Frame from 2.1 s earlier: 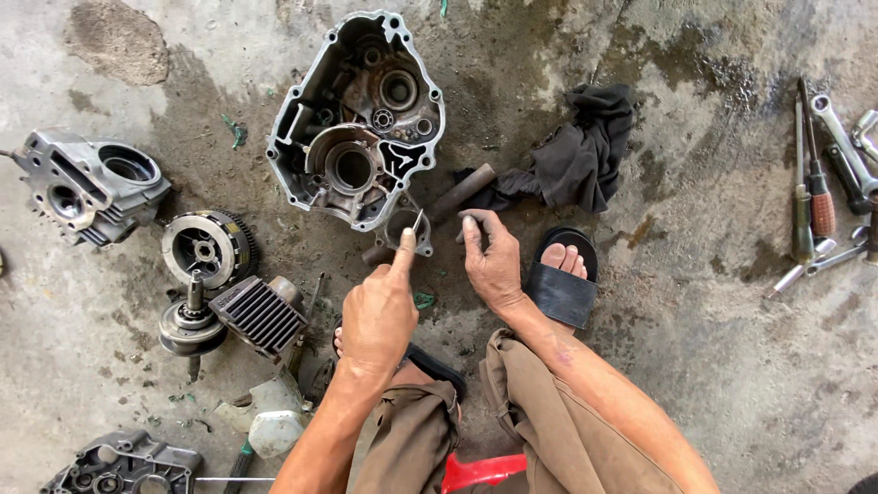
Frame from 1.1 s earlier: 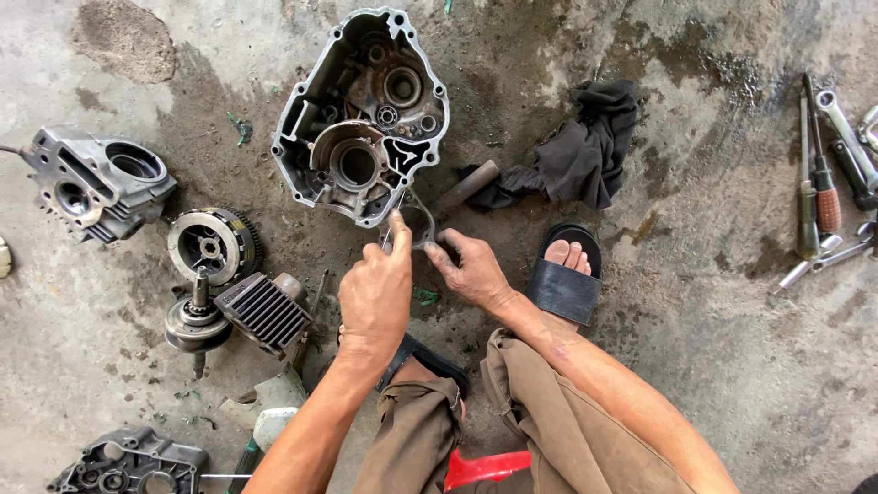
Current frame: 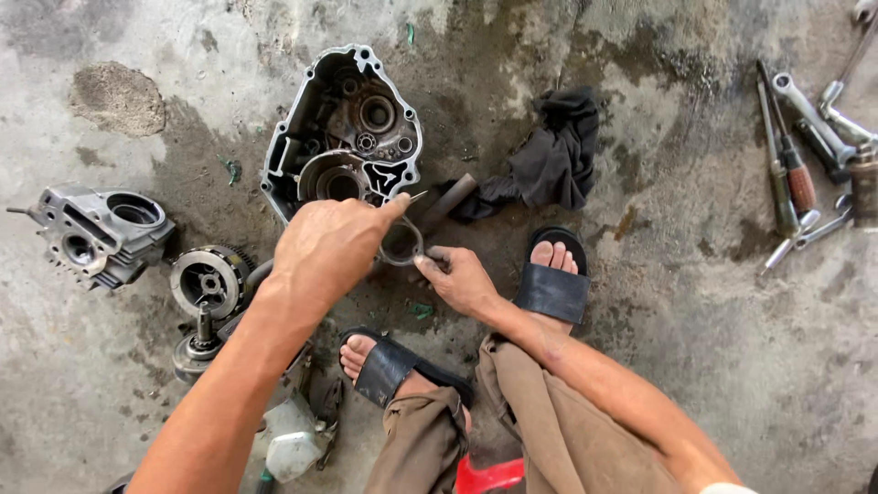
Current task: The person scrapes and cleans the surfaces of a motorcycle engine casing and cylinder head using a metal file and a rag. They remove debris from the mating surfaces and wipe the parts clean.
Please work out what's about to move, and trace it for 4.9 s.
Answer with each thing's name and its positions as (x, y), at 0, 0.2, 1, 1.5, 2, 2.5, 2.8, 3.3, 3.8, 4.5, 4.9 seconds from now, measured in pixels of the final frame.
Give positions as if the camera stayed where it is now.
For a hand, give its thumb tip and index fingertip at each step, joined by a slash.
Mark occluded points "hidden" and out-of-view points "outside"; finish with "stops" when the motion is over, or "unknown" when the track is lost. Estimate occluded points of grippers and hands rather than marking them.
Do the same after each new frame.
grey metal engine casing half: (346, 144) (354, 136) (379, 156) (374, 160) (359, 156) (333, 171) (329, 175) (335, 174) (333, 174) (343, 169) (368, 168)
knife-like scraping file with dark handle: (409, 200) (399, 188) (414, 181) (418, 192) (377, 215) (344, 248) (342, 259) (359, 223) (362, 221) (363, 216) (371, 223)
left hand: (357, 230)/(405, 196) (342, 238)/(386, 189) (367, 240)/(410, 180) (376, 249)/(410, 200) (330, 287)/(362, 219) (330, 289)/(357, 229) (329, 300)/(355, 238) (323, 302)/(348, 230) (320, 296)/(355, 226) (338, 292)/(356, 225) (334, 289)/(365, 228)
right hand: (416, 259)/(419, 270) (446, 241)/(449, 251) (474, 203)/(505, 205) (454, 227)/(488, 238) (438, 213)/(472, 214) (407, 227)/(436, 224) (409, 229)/(439, 228) (407, 228)/(414, 185) (407, 234)/(418, 208) (416, 227)/(427, 203) (426, 214)/(436, 190)

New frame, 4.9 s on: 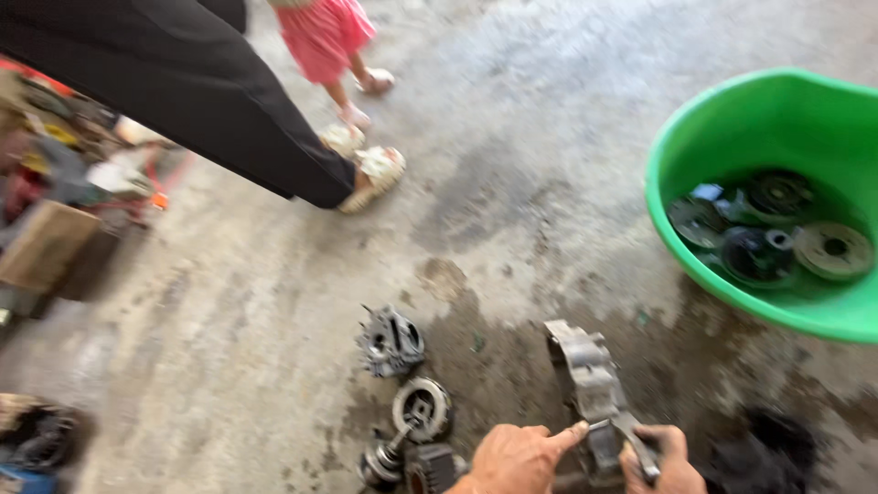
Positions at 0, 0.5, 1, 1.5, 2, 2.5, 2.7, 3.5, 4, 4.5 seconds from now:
grey metal engine casing half: (594, 388) (582, 383) (581, 368) (594, 381) (590, 380) (583, 380) (587, 379) (589, 378) (594, 379) (583, 378)
knife-like scraping file with dark handle: (593, 427) (561, 409) (475, 379) (505, 402) (563, 453) (558, 459) (511, 448) (565, 433) (565, 436) (491, 406)
left hand: (545, 462)/(584, 428) (535, 435)/(548, 408) (559, 392)/(577, 383) (545, 413)/(584, 390) (543, 482)/(541, 460) (552, 475)/(550, 464) (530, 452)/(556, 415) (568, 438)/(584, 396) (567, 448)/(567, 404) (560, 403)/(581, 383)
right hand: (628, 447)/(641, 432) (629, 418)/(626, 392) (626, 410)/(630, 374) (653, 428)/(646, 391) (619, 444)/(635, 403) (626, 446)/(637, 422) (641, 445)/(647, 417) (644, 443)/(646, 419) (647, 450)/(652, 427) (661, 414)/(640, 378)

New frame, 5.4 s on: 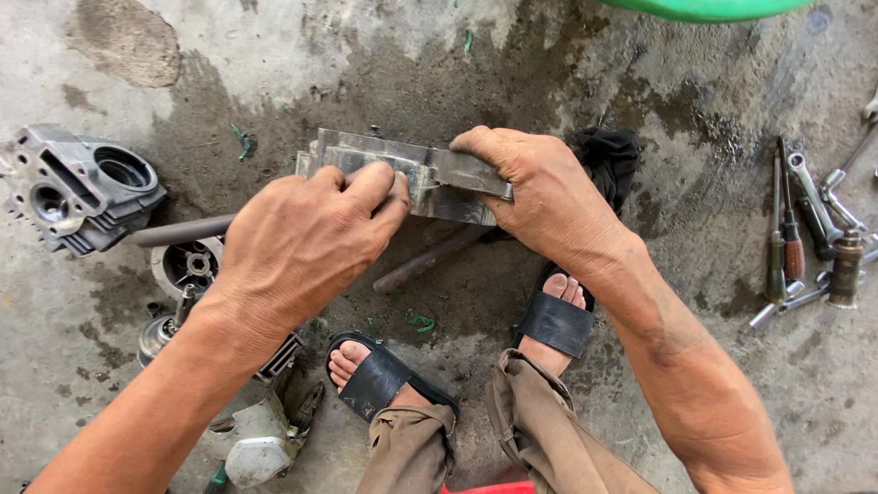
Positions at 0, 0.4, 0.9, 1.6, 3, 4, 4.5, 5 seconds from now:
knife-like scraping file with dark handle: (254, 221) (259, 228) (267, 243) (266, 215) (282, 269) (392, 210) (394, 207) (404, 210)
left hand: (370, 213)/(393, 185) (357, 226)/(390, 198) (372, 245)/(395, 229) (386, 228)/(430, 196) (355, 249)/(386, 195) (366, 262)/(388, 246) (365, 251)/(393, 237) (376, 240)/(393, 233)
right hand: (475, 189)/(454, 157) (476, 192)/(458, 160) (477, 191)/(457, 162) (467, 201)/(471, 173) (490, 192)/(484, 172) (463, 228)/(466, 194) stops

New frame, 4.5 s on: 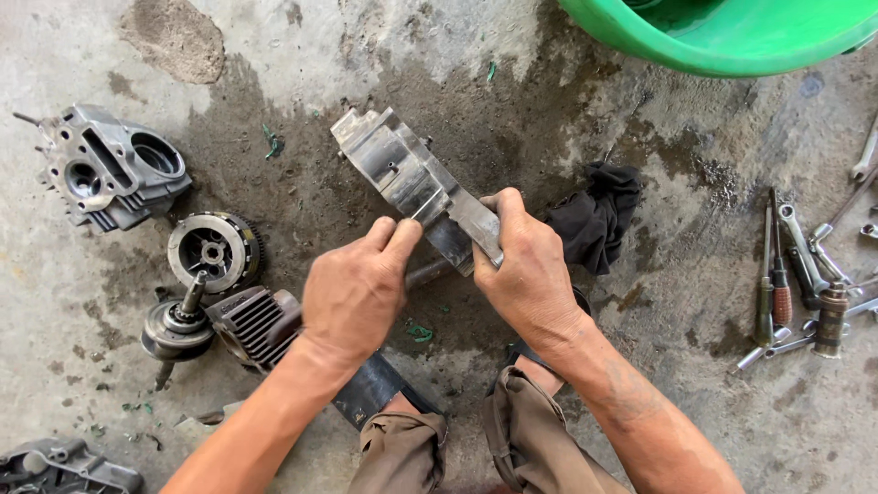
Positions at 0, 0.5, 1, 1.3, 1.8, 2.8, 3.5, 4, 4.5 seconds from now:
grey metal engine casing half: (413, 185) (417, 186) (414, 186) (416, 186) (414, 185) (405, 184) (404, 221) (390, 230) (384, 238)
knife-like scraping file with dark handle: (417, 214) (425, 218) (383, 248) (407, 254) (413, 248) (402, 262) (437, 296) (365, 340) (369, 343)
left hand: (385, 253)/(413, 242) (396, 244)/(413, 239) (370, 231)/(391, 225) (389, 271)/(409, 254) (391, 291)/(407, 237) (403, 271)/(417, 205) (401, 351)/(438, 289) (399, 316)/(413, 301) (404, 312)/(413, 310)
right hand: (480, 236)/(485, 210) (477, 239)/(486, 209) (477, 240)/(484, 210) (479, 239)/(486, 212) (479, 239)/(487, 217) (479, 240)/(484, 211) (477, 301)/(493, 273) (470, 303)/(474, 305) (479, 311)/(465, 297)

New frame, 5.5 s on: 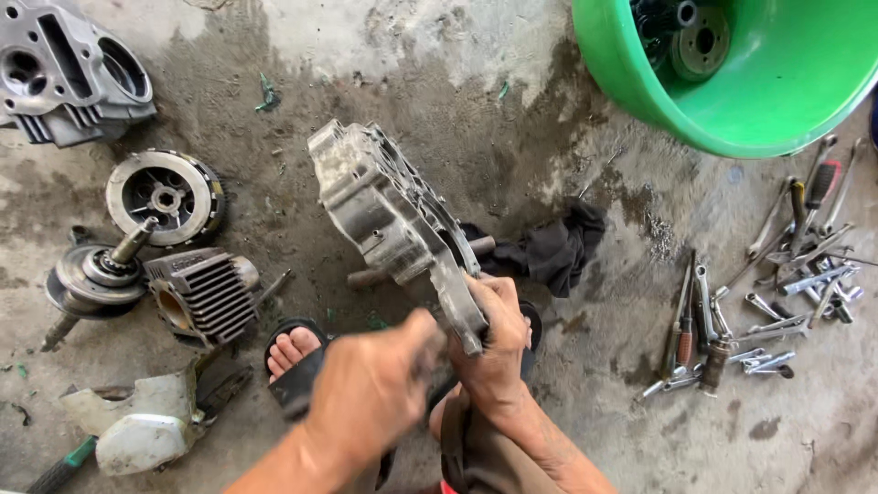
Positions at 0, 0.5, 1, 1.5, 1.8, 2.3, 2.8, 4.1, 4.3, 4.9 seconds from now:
grey metal engine casing half: (392, 220) (392, 219) (404, 213) (416, 204) (422, 204) (409, 207) (397, 223) (395, 219) (393, 224) (387, 223)
knife-like scraping file with dark handle: (418, 354) (447, 360) (452, 331) (459, 312) (424, 284) (460, 325) (426, 340) (436, 311) (427, 319) (419, 306)
left hand: (419, 358)/(429, 347) (459, 387)/(442, 363) (453, 337)/(441, 337) (461, 325)/(441, 324) (440, 292)/(433, 301) (460, 340)/(451, 327) (440, 339)/(425, 345) (439, 324)/(425, 321) (426, 336)/(417, 326) (399, 333)/(408, 314)
right hand: (459, 311)/(459, 275) (459, 306)/(460, 273) (465, 305)/(473, 269) (483, 298)/(482, 262) (489, 294)/(490, 261) (479, 305)/(483, 265) (446, 321)/(468, 273) (466, 305)/(467, 272) (466, 311)/(465, 275) (454, 318)/(460, 276)

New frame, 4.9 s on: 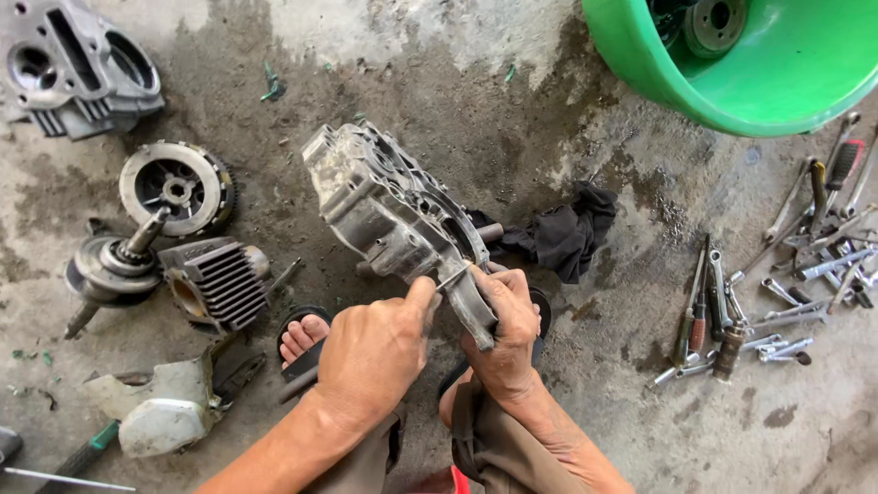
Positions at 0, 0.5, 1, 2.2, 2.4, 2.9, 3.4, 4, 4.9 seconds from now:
grey metal engine casing half: (395, 217) (390, 227) (393, 225) (412, 211) (422, 203) (413, 208) (417, 211) (402, 217) (415, 243)
knife-like scraping file with dark handle: (428, 299) (392, 334) (394, 348) (419, 383) (430, 378) (427, 361) (364, 362) (362, 349) (193, 311)
left hand: (408, 326)/(417, 307) (418, 324)/(419, 315) (439, 330)/(424, 334) (461, 395)/(454, 377) (450, 393)/(449, 382) (453, 343)/(446, 346) (428, 335)/(422, 336) (404, 322)/(410, 326) (318, 262)/(339, 223)
right hand: (462, 310)/(468, 269) (441, 321)/(458, 275) (446, 317)/(464, 274) (483, 302)/(481, 261) (482, 296)/(487, 255) (465, 309)/(485, 261) (456, 315)/(477, 261) (447, 323)/(468, 263) (509, 228)/(464, 209)

